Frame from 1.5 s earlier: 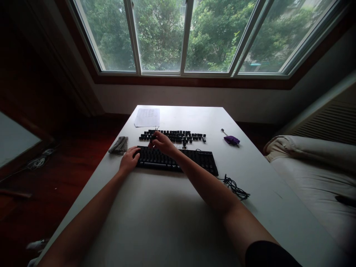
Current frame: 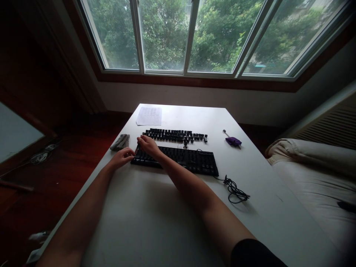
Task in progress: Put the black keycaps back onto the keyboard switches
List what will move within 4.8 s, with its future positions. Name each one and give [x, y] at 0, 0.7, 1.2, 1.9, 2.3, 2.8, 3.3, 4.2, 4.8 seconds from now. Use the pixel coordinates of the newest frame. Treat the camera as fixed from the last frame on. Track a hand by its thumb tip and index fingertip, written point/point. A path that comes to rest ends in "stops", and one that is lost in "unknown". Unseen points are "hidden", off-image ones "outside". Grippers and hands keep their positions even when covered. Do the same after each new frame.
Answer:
wire keycap puller: [139, 145] [138, 147] [135, 151] [137, 152] [137, 153] [145, 148] [153, 142] stops
wide black keycap: [136, 159] [136, 159] hidden hidden hidden [140, 148] [140, 140] stops
left hand: [134, 157]/[134, 156] [134, 158]/[135, 157] [134, 158]/[135, 157] [134, 158]/[135, 156] [134, 156]/[135, 154] [136, 151]/[137, 149] [138, 141]/[138, 139] [141, 139]/[140, 139] [140, 142]/[140, 141]
right hand: [138, 138]/[139, 144] [138, 141]/[139, 148] [131, 151]/[134, 152] [135, 154]/[136, 153] [138, 152]/[138, 151] [146, 146]/[144, 147] [154, 142]/[152, 144] stops

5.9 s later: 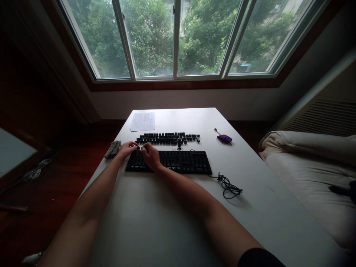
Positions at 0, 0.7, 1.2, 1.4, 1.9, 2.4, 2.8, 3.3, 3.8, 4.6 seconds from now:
left hand: [137, 148]/[137, 146] [136, 146]/[135, 145] [133, 146]/[133, 145] [133, 145]/[133, 145] [133, 145]/[134, 145] [133, 145]/[133, 144] [132, 146]/[133, 145] [131, 152]/[132, 151] stops
right hand: [143, 148]/[143, 150] [143, 149]/[143, 150] [142, 149]/[142, 150] [142, 149]/[142, 150] [142, 149]/[142, 150] [142, 149]/[142, 150] [140, 150]/[141, 150] [141, 151]/[140, 149] [144, 149]/[140, 147] [138, 153]/[137, 148]

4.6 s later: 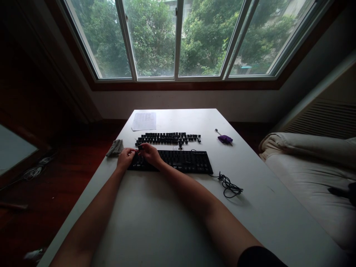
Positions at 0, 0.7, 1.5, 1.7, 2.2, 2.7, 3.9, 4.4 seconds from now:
wire keycap puller: [140, 150] [138, 151] [134, 153] [134, 154] [136, 154] [135, 154] [137, 154] [139, 153]
right hand: [141, 151]/[140, 146] [140, 153]/[139, 152] [136, 159]/[134, 154] [135, 161]/[133, 155] [136, 159]/[136, 158] [134, 159]/[136, 158] [137, 156]/[138, 160] [139, 152]/[142, 158]

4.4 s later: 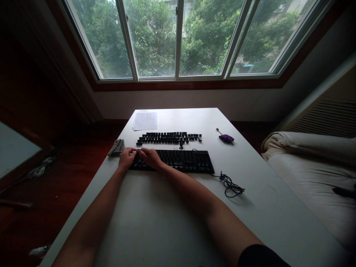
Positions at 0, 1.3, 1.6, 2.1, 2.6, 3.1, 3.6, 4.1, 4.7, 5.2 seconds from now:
wire keycap puller: [140, 152] [146, 146] [145, 146] [145, 146] [144, 145] [144, 145] [144, 145] [145, 145] [146, 145] [148, 144]
small black keycap: hidden [143, 151] [141, 150] [140, 150] [139, 150] [140, 150] [140, 150] [139, 150] [139, 149] [137, 146]
left hand: [136, 152]/[137, 151] [141, 153]/[143, 148] [140, 153]/[141, 147] [140, 152]/[140, 147] [138, 151]/[140, 147] [140, 153]/[140, 147] [140, 154]/[140, 147] [138, 151]/[141, 148] [139, 151]/[140, 148] [137, 147]/[138, 144]
right hand: [140, 151]/[143, 157] [148, 143]/[148, 146] [146, 145]/[146, 145] [146, 146]/[146, 145] [146, 146]/[145, 144] [146, 146]/[144, 145] [146, 146]/[145, 145] [147, 146]/[146, 146] [148, 145]/[148, 146] [149, 144]/[148, 145]

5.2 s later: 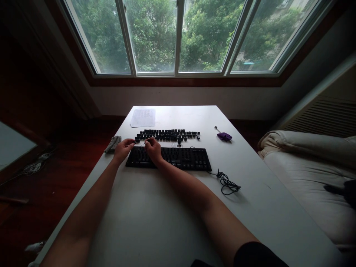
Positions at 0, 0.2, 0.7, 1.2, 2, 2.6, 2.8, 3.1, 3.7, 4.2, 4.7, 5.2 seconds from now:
wire keycap puller: [146, 141] [146, 141] [146, 141] [146, 141] [146, 141] [144, 142] [140, 145] [137, 147] [133, 150] [136, 150] [138, 149] [141, 147]
small black keycap: [134, 143] [138, 141] [141, 141] stops
left hand: [135, 144]/[135, 141] [139, 142]/[140, 139] [142, 143]/[143, 141] [142, 142]/[142, 140] [141, 142]/[142, 139] [138, 146]/[139, 144] stops
right hand: [147, 141]/[146, 142] [147, 142]/[146, 142] [147, 142]/[146, 142] [147, 142]/[146, 142] [147, 142]/[146, 142] [145, 142]/[144, 143] [141, 145]/[141, 148] [137, 149]/[136, 148] [133, 158]/[133, 155] [136, 154]/[136, 154] [138, 151]/[139, 154] [142, 147]/[143, 152]

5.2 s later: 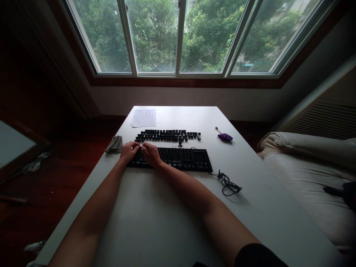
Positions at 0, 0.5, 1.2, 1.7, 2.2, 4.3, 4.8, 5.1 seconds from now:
wire keycap puller: [142, 147] [147, 145] [149, 143] [146, 143] [146, 143] [148, 142] [156, 162] [163, 177]
small black keycap: hidden [142, 152] [145, 148] [143, 146] stops
right hand: [144, 147]/[145, 152] [149, 143]/[148, 148] [153, 138]/[150, 144] [147, 141]/[147, 143] [147, 142]/[146, 143] [150, 141]/[149, 142] [154, 162]/[155, 164] [163, 174]/[164, 175]

